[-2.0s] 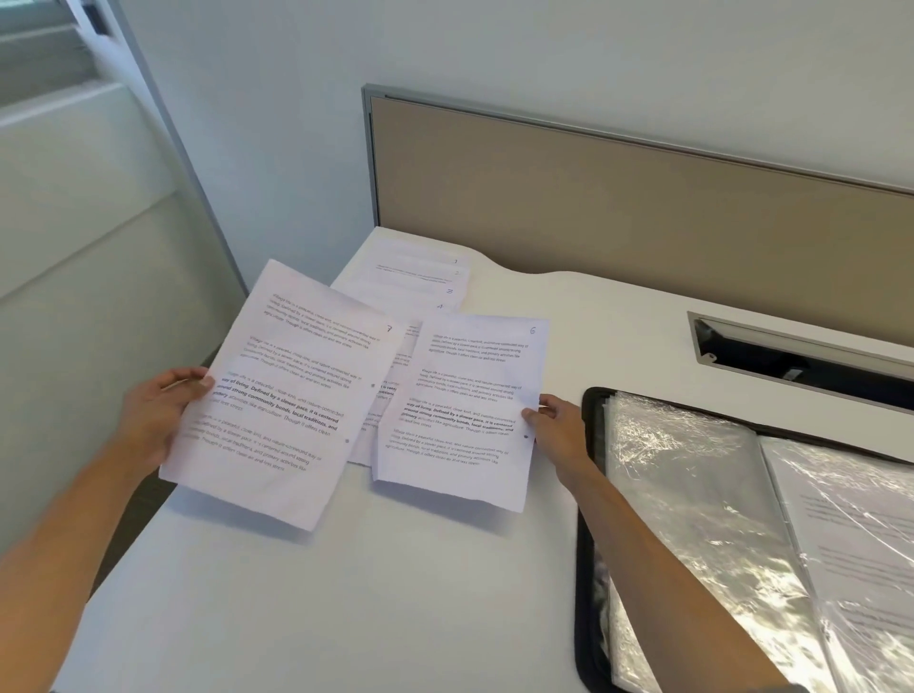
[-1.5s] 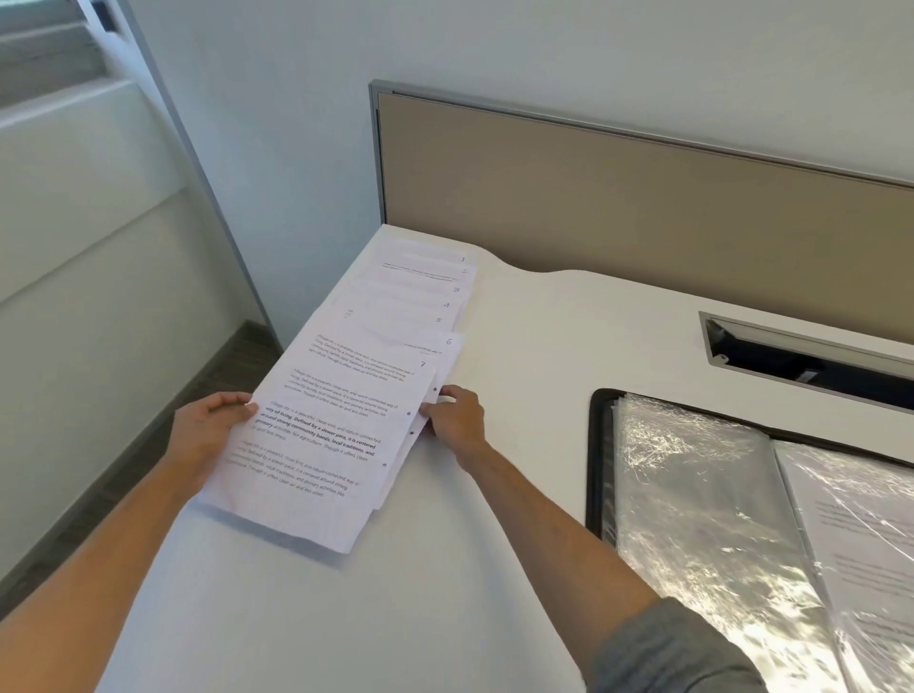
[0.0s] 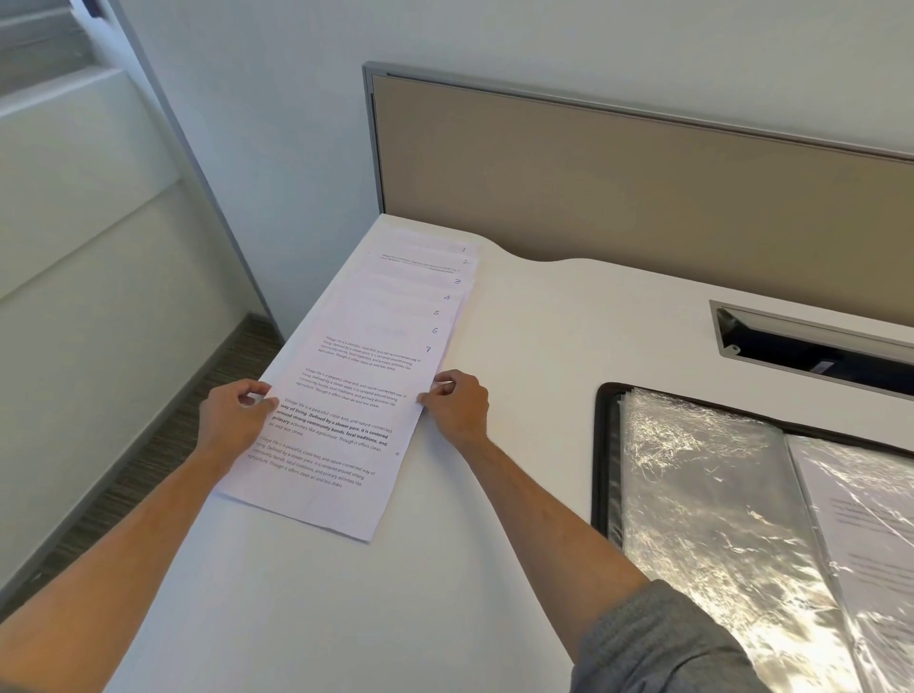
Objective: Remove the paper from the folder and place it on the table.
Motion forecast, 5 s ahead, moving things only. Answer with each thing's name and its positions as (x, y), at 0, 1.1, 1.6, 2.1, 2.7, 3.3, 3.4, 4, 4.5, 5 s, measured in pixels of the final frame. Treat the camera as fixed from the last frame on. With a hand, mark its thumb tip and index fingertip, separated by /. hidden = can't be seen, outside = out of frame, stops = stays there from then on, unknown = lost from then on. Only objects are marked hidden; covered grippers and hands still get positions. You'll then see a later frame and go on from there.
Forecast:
printed paper sheet: (334, 421) (306, 377) stops
printed paper sheet marked 9: (868, 557) (868, 557) (868, 557) (868, 557) (868, 557) (868, 557) (868, 557) (880, 610) (882, 615) (889, 616)
left hand: (273, 399)/(266, 390) (612, 509)/(611, 496) outside/(824, 557) (867, 562)/(864, 530) (765, 542)/(748, 472) outside/(912, 621) outside/(912, 622) outside/(899, 458) outside/(901, 462) (888, 478)/(889, 478)
right hand: (423, 398)/(432, 385) (788, 537)/(796, 507) outside outside outside outside outside outside outside outside

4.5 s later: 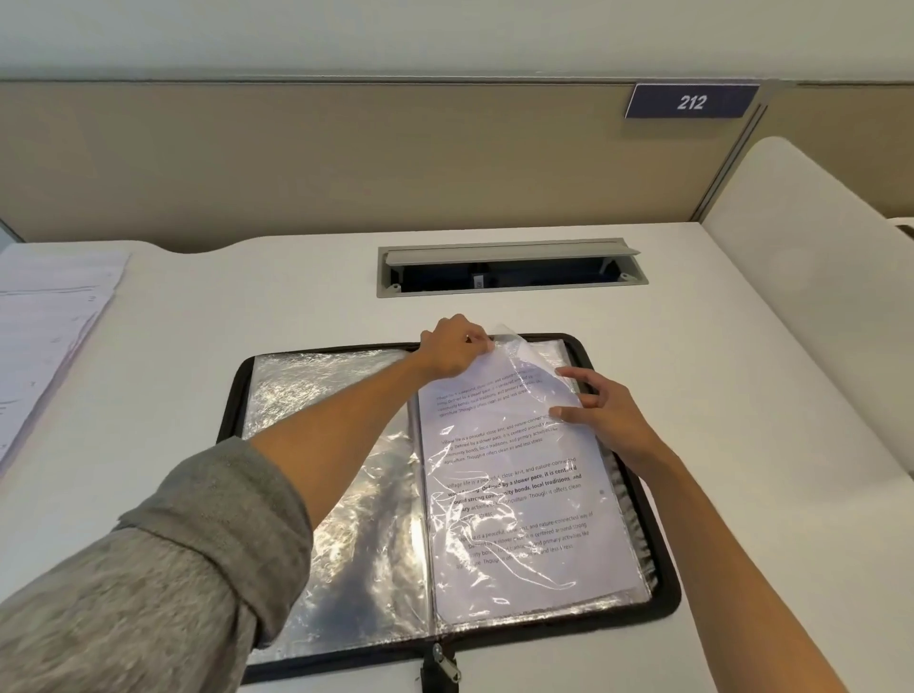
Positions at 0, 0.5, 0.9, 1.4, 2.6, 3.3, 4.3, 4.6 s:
printed paper sheet marked 9: (517, 479) (518, 478) (504, 398) (475, 282) (189, 390) outside outside outside
left hand: (489, 341)/(487, 348) (475, 366)/(481, 365) (464, 304)/(464, 313) (412, 228)/(392, 203) (71, 415)/(67, 427) outside outside (0, 527)/outside
right hand: (552, 417)/(557, 375) (553, 413)/(558, 376) (551, 359)/(559, 364) (521, 231)/(514, 238) (229, 407)/(239, 376) outside outside (107, 494)/(113, 480)

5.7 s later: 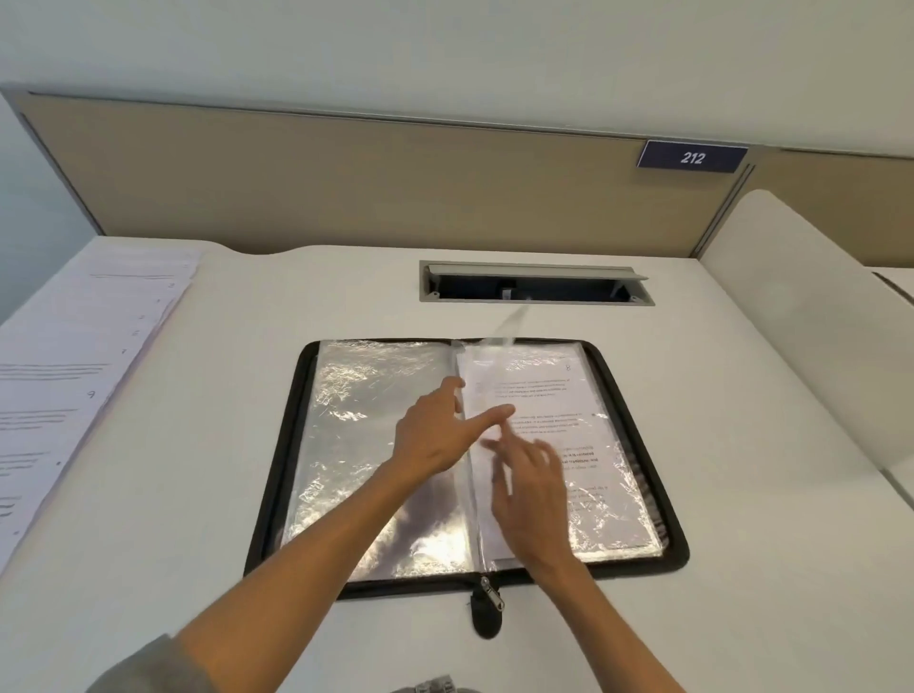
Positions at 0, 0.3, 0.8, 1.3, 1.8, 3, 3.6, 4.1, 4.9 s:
printed paper sheet marked 8: (557, 450) (557, 450) (557, 450) (557, 450) (548, 450) (549, 449) (553, 443) (535, 346) (443, 218)
left hand: (508, 405)/(470, 389) (408, 409)/(404, 385) (361, 404)/(352, 352) (505, 469)/(494, 421) (508, 464)/(493, 433) (504, 390)/(494, 381) (503, 357)/(509, 353) (492, 264)/(494, 270) (387, 243)/(392, 230)
right hand: (492, 462)/(495, 421) (529, 434)/(537, 412) (574, 463)/(605, 435) (584, 403)/(598, 391) (583, 370)/(592, 389) (576, 359)/(576, 359) (559, 360)/(573, 323) (564, 286)/(564, 291) (483, 238)/(480, 242)

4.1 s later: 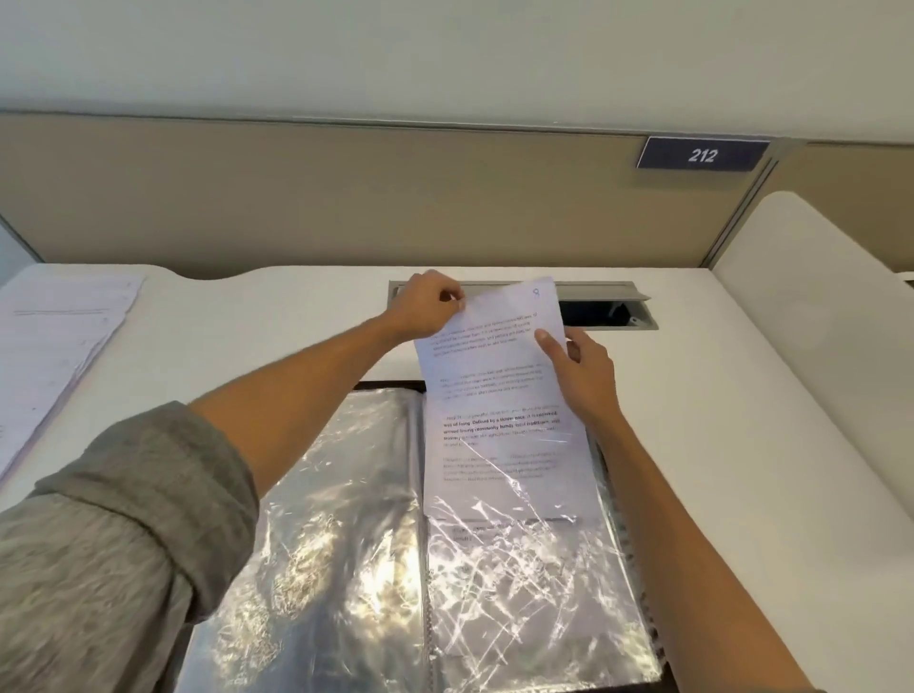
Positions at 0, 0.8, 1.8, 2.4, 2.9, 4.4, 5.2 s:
printed paper sheet marked 8: (503, 407) (385, 262) (33, 503) (43, 488) (34, 499) outside outside
left hand: (457, 298)/(461, 305) (319, 284)/(327, 267) outside outside outside outside outside
right hand: (540, 330)/(542, 333) (430, 281)/(429, 285) (94, 504)/(85, 495) (101, 494)/(92, 487) (72, 503)/(68, 489) outside outside

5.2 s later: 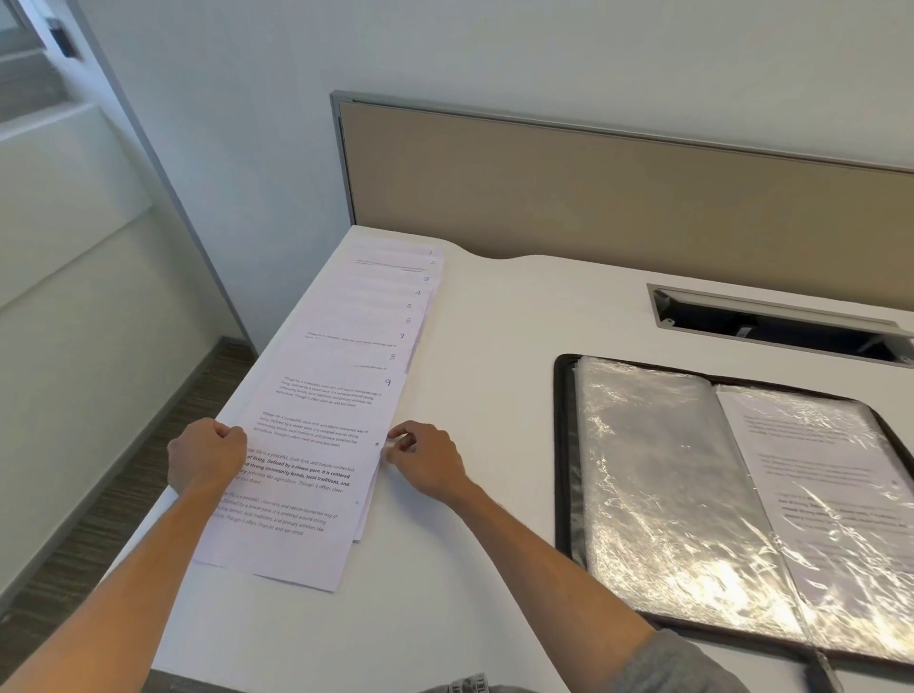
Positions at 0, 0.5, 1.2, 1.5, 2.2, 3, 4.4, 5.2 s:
printed paper sheet marked 9: (288, 472) (281, 461) (269, 443) stops
printed paper sheet marked 8: (377, 457) (369, 464) (342, 355) stops
printed paper sheet marked 10: (828, 493) (828, 493) (828, 493) (828, 493) (828, 493) (807, 500) (823, 474) (806, 335)
left hand: (229, 433)/(233, 445) (225, 433)/(228, 444) (425, 435)/(422, 413) (632, 477)/(622, 462) (845, 471)/(797, 435) (724, 431)/(713, 408) (775, 368)/(771, 374) (738, 297)/(730, 286)
right hand: (388, 453)/(389, 442) (388, 459)/(391, 443) (620, 446)/(619, 431) (805, 506)/(821, 483) (835, 532)/(820, 504) (876, 463)/(888, 463) (891, 412)/(882, 400) (884, 261)/(875, 256)

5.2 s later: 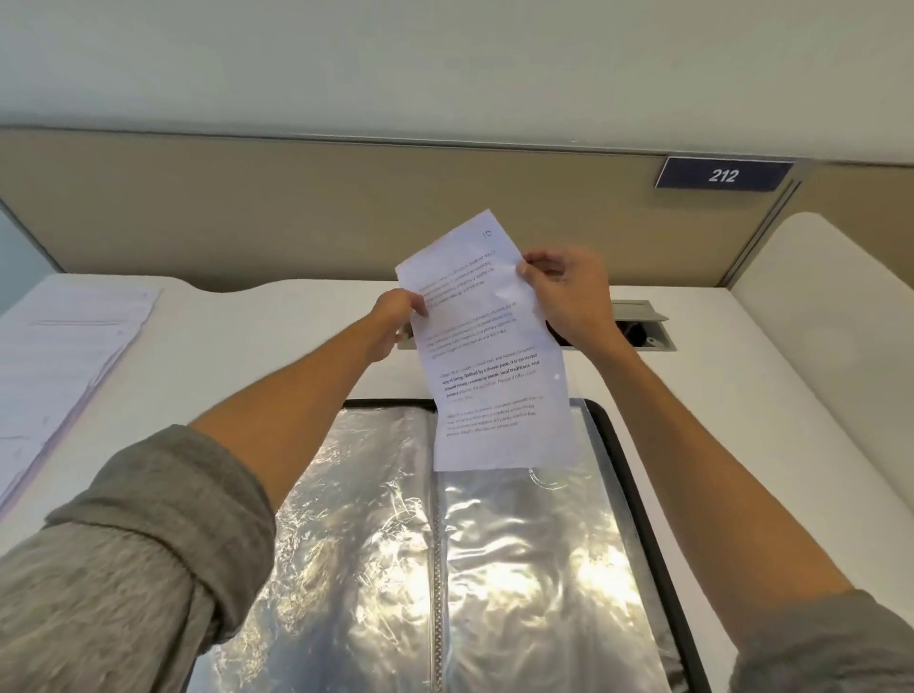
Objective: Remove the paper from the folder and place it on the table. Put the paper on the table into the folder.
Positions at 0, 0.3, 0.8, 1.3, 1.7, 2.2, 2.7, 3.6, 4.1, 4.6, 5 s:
printed paper sheet marked 10: (488, 350) (461, 308) (432, 221) (269, 328) (98, 457) outside outside outside stops
black zip folder with clear sleeves: (437, 550) (437, 550) (437, 550) (437, 550) (437, 550) (437, 550) (437, 550) (437, 550) (437, 550) (437, 567) (440, 604)
left hand: (425, 315)/(425, 301) (420, 292)/(417, 274) (382, 261)/(384, 256) (176, 360)/(181, 353) outside outside outside outside (145, 610)/(140, 589) (227, 575)/(197, 553) (246, 482)/(242, 451)
right hand: (520, 264)/(518, 259) (506, 234)/(509, 226) (478, 233)/(471, 232) (320, 347)/(305, 333) (167, 476)/(165, 456) outside outside outside (280, 587)/(314, 543) (376, 603)/(437, 539) (430, 537)/(441, 497)

